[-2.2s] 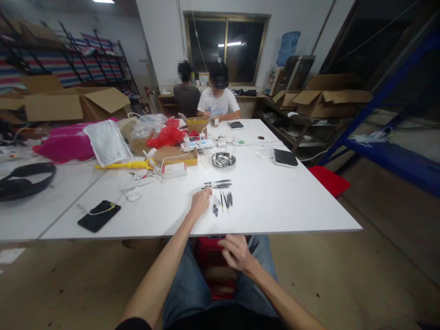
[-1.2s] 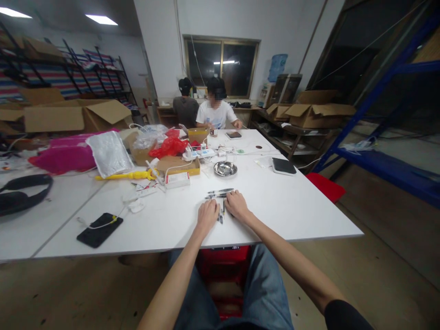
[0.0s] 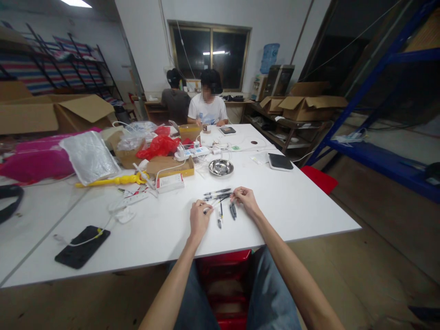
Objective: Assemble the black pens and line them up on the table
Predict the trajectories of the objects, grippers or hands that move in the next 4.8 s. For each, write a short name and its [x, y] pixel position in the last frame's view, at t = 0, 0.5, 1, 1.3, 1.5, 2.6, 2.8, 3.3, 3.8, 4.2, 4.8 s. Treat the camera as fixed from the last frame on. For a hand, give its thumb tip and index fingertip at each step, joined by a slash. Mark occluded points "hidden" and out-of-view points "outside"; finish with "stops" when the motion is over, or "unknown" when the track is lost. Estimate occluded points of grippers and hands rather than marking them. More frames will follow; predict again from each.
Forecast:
black ink refill: [224, 198] [226, 198] [223, 197] [224, 197] [224, 199] [221, 201] [219, 199] [214, 200] [214, 200] [215, 201] [218, 204]
right hand: [234, 191]/[234, 194] [236, 190]/[236, 193] [236, 189]/[236, 192] [236, 189]/[236, 192] [235, 190]/[235, 193] [226, 198]/[227, 203] [229, 197]/[228, 199] [226, 211]/[225, 206] [221, 218]/[220, 211] [221, 216]/[220, 214] [233, 204]/[233, 202]

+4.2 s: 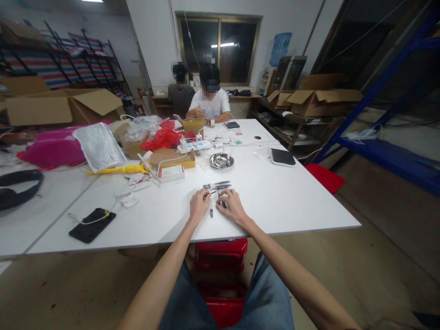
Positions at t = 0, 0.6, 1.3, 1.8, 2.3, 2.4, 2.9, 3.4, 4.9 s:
clear pen barrel with black clicker: [209, 193] [212, 197] [212, 197] [212, 199] [204, 202] [204, 202] [201, 203] [201, 199] [201, 199]
left hand: [210, 195]/[211, 196] [213, 197]/[215, 199] [214, 197]/[216, 200] [217, 199]/[218, 200] [219, 203]/[223, 201] [218, 203]/[223, 201] [215, 198]/[218, 197] [216, 197]/[218, 196] [217, 199]/[219, 189]
right hand: [217, 206]/[216, 204] [229, 194]/[229, 193] [228, 195]/[227, 194] [225, 196]/[225, 197] [220, 198]/[221, 205] [221, 197]/[221, 204] [229, 197]/[231, 200] [228, 196]/[227, 197] [226, 196]/[220, 196]

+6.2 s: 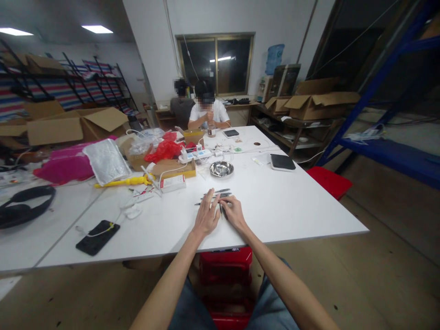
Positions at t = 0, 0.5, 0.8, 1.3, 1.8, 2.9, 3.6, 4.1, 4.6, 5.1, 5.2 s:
clear pen barrel with black clicker: [208, 204] [212, 201] [213, 203] [213, 204] [213, 205] [215, 204] [212, 203] [205, 198] [212, 201] [213, 197] [213, 196]
left hand: [218, 210]/[219, 194] [212, 202]/[213, 202] [213, 204]/[215, 203] [213, 204]/[214, 204] [215, 204]/[214, 199] [211, 202]/[213, 206] [211, 202]/[212, 205] [202, 200]/[203, 201] [206, 201]/[206, 201] [210, 199]/[210, 199] [210, 200]/[210, 200]
right hand: [222, 201]/[219, 199] [223, 199]/[221, 198] [224, 197]/[221, 201] [223, 198]/[222, 205] [225, 196]/[227, 208] [226, 196]/[231, 209] [225, 196]/[228, 208] [219, 204]/[216, 204] [225, 199]/[224, 193] [222, 198]/[222, 196] [223, 197]/[222, 198]

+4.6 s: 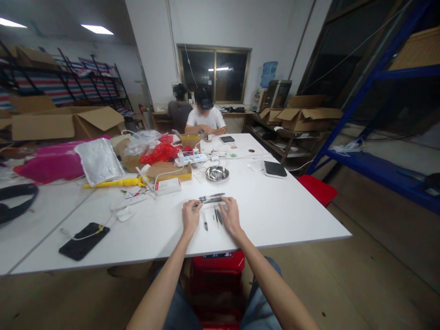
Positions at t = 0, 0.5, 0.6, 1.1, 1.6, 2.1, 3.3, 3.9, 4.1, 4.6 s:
clear pen barrel with black clicker: [205, 222] [205, 222] [205, 222] [205, 222] [205, 222] [205, 222] hidden hidden [203, 207] [204, 208]
black ink refill: [217, 216] [217, 216] [217, 216] [217, 216] [217, 216] [217, 216] hidden hidden [226, 201] [219, 201]
left hand: [202, 205]/[202, 205] [206, 203]/[206, 203] [205, 204]/[205, 203] [205, 204]/[205, 203] [205, 203]/[206, 204] [203, 204]/[205, 202] [202, 211]/[202, 214] [200, 211]/[200, 214] [203, 209]/[205, 210] [205, 209]/[207, 210]
right hand: [221, 203]/[219, 197] [218, 202]/[217, 200] [218, 201]/[218, 202] [220, 200]/[218, 202] [221, 202]/[218, 204] [223, 202]/[220, 201] [215, 205]/[215, 206] [220, 200]/[219, 205] [228, 194]/[225, 200] [229, 194]/[226, 198]

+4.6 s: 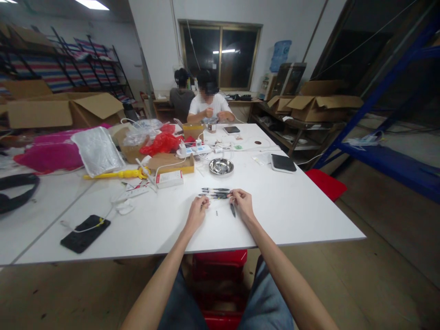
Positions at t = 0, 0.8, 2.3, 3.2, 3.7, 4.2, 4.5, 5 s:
clear pen barrel with black clicker: [207, 204] [209, 204] [196, 210] [201, 209] [203, 209] [203, 211] [201, 212] [198, 214]
black ink refill: [223, 198] [220, 199] hidden [215, 207] hidden hidden hidden hidden
left hand: [207, 204]/[210, 205] [207, 204]/[211, 204] [206, 205]/[207, 208] [213, 209]/[214, 213] [212, 211]/[219, 209] [214, 210]/[218, 209] [218, 211]/[218, 209] [214, 210]/[217, 208]
right hand: [233, 189]/[230, 193] [229, 193]/[226, 195] [215, 216]/[213, 211] [222, 206]/[220, 207] [220, 207]/[222, 210] [221, 207]/[219, 209] [218, 207]/[221, 212] [233, 197]/[231, 201]

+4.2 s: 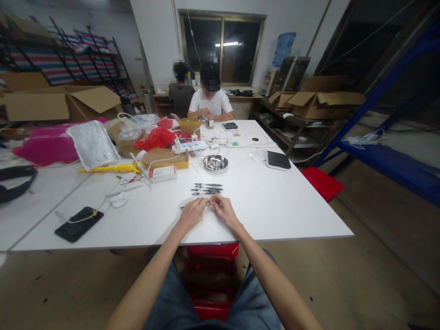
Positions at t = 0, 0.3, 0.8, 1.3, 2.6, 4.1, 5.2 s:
black pen grip tip: [222, 206] [222, 206] [222, 206] [218, 204] [210, 205] [212, 202] [211, 201]
right hand: [211, 202]/[209, 204] [207, 202]/[211, 207] [223, 193]/[222, 196] [214, 205]/[213, 204] [207, 204]/[206, 206] [211, 196]/[212, 206] [211, 196]/[215, 209]

